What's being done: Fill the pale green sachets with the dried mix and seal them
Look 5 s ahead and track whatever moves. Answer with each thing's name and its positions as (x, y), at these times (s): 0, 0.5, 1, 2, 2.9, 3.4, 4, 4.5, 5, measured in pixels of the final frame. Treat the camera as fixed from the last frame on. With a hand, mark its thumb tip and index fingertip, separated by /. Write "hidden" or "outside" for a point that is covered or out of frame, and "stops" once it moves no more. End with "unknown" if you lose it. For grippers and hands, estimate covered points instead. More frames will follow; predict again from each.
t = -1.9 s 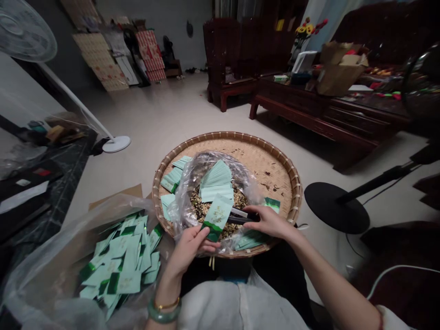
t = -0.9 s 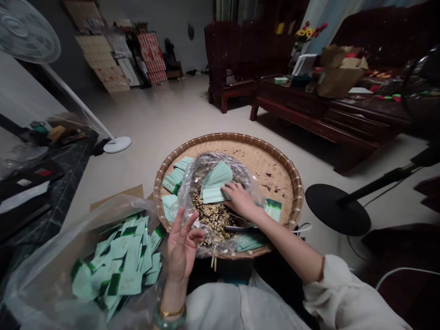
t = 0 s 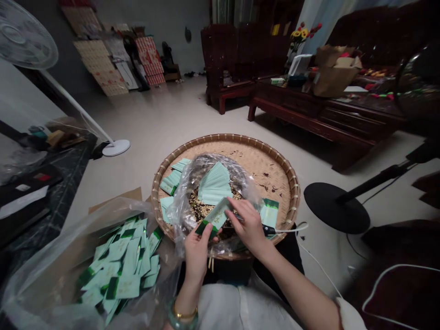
pale green sachet: (214, 218) (216, 221) (220, 220) (226, 222) (215, 221) (213, 219) (210, 218) stops
left hand: (212, 223)/(212, 223) (213, 226)/(213, 226) (207, 223)/(212, 219) (221, 230)/(223, 211) (214, 225)/(211, 211) (212, 224)/(209, 209) (210, 223)/(206, 209) stops
right hand: (228, 211)/(224, 198) (231, 209)/(230, 208) (228, 219)/(228, 214) (229, 212)/(228, 227) (219, 200)/(216, 194) (236, 197)/(225, 183) (237, 203)/(221, 190) (221, 211)/(216, 198) (231, 198)/(225, 193)

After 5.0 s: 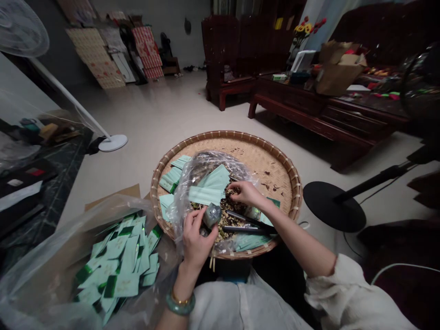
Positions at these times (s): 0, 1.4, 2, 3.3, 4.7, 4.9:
pale green sachet: (212, 216) (213, 218) (214, 215) (215, 207) (221, 207) (221, 206)
left hand: (212, 222)/(207, 207) (214, 221)/(209, 205) (214, 220)/(208, 205) (208, 213)/(209, 202) (213, 209)/(215, 210) (212, 210)/(214, 211)
right hand: (233, 196)/(227, 191) (226, 211)/(210, 205) (227, 200)/(216, 193) (245, 204)/(241, 199) (247, 200)/(243, 201) unknown

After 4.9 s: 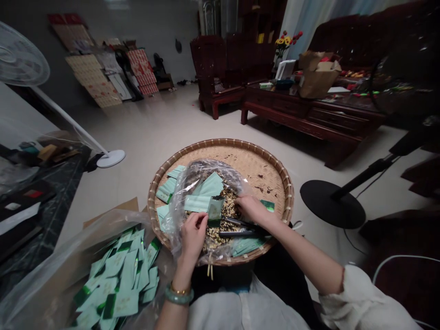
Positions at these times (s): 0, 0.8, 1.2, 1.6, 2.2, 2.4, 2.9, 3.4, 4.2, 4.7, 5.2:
pale green sachet: (214, 213) (215, 215) (214, 214) (214, 217) (215, 217) (215, 220) (220, 218) (220, 232) (210, 228) stops
black handheld heat sealer: (243, 229) (243, 229) (243, 229) (243, 229) (243, 229) (243, 229) (243, 229) (243, 229) (243, 229) (241, 216) (243, 227)
left hand: (206, 217)/(208, 218) (205, 219)/(208, 220) (204, 220)/(207, 220) (203, 221)/(205, 220) (214, 228)/(209, 215) (214, 231)/(211, 218) (217, 233)/(214, 221) (222, 227)/(221, 228) (219, 228)/(217, 226) stops

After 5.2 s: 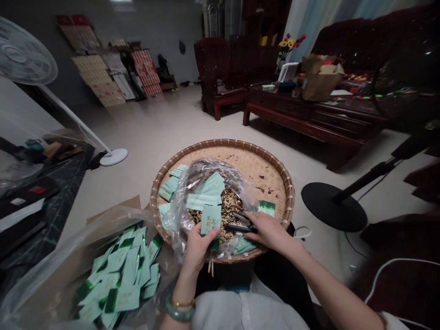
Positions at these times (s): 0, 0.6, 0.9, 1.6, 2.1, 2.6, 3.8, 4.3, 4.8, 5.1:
pale green sachet: (210, 225) (216, 227) (215, 227) (215, 221) (216, 221) (206, 223) (128, 263) (128, 263) (128, 263) hidden
pale green sachet: hidden hidden hidden hidden hidden hidden (203, 207) (198, 204) (206, 224) (209, 222)
black handheld heat sealer: (244, 225) (236, 212) (229, 207) (236, 206) (239, 220) (251, 240) hidden (257, 235) stops
left hand: (221, 227)/(218, 224) (226, 230)/(222, 229) (222, 227)/(220, 227) (210, 227)/(210, 237) (213, 233)/(211, 243) (205, 256)/(202, 263) (139, 264)/(150, 239) (191, 227)/(192, 220) (200, 224)/(200, 212) (211, 228)/(203, 215)
right hand: (244, 235)/(241, 214) (231, 218)/(227, 209) (227, 212)/(224, 211) (233, 205)/(231, 208) (231, 214)/(230, 215) (237, 226)/(240, 219) (220, 204)/(219, 208) (212, 204)/(210, 204) (221, 208)/(215, 209) (218, 207)/(213, 195)

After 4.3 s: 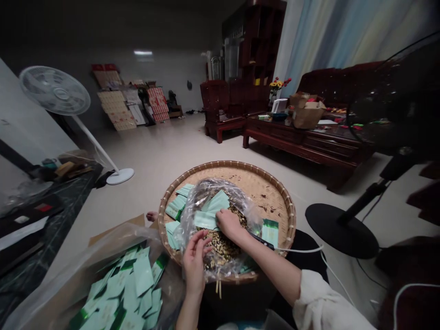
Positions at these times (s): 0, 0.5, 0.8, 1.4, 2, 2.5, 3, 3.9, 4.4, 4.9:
pale green sachet: (206, 220) (216, 236) (218, 234) (219, 233) (221, 232) (224, 232) (220, 235) (204, 234) (205, 234) (208, 233)
left hand: (203, 238)/(203, 233) (211, 236)/(209, 226) (220, 241)/(212, 229) (216, 238)/(211, 232) (210, 235)/(210, 232) (220, 244)/(221, 227) (215, 242)/(218, 229) (208, 238)/(199, 226) (210, 239)/(200, 225) (211, 240)/(203, 225)
right hand: (219, 220)/(217, 221) (229, 221)/(224, 223) (226, 220)/(222, 209) (226, 220)/(223, 222) (224, 232)/(228, 239) (224, 226)/(222, 240) (230, 223)/(222, 234) (230, 249)/(215, 231) (233, 250)/(219, 240) (230, 244)/(222, 239)

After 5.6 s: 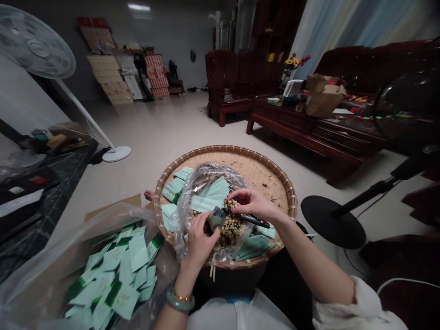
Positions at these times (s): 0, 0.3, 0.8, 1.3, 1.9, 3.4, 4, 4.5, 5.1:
pale green sachet: (216, 220) (215, 224) (215, 224) (215, 223) (213, 224) (213, 217) (221, 221) (225, 224) (218, 230)
left hand: (215, 225)/(213, 213) (215, 226)/(215, 213) (216, 227)/(214, 214) (215, 227)/(213, 216) (214, 227)/(211, 217) (213, 230)/(210, 226) (219, 234)/(216, 226) (222, 236)/(219, 229) (220, 221)/(220, 218)
right hand: (231, 212)/(227, 203) (227, 216)/(218, 212) (230, 214)/(217, 214) (227, 208)/(222, 209) (226, 214)/(222, 215) (237, 211)/(236, 213) (233, 202)/(231, 201) (228, 203)/(228, 209) (219, 215)/(223, 218)

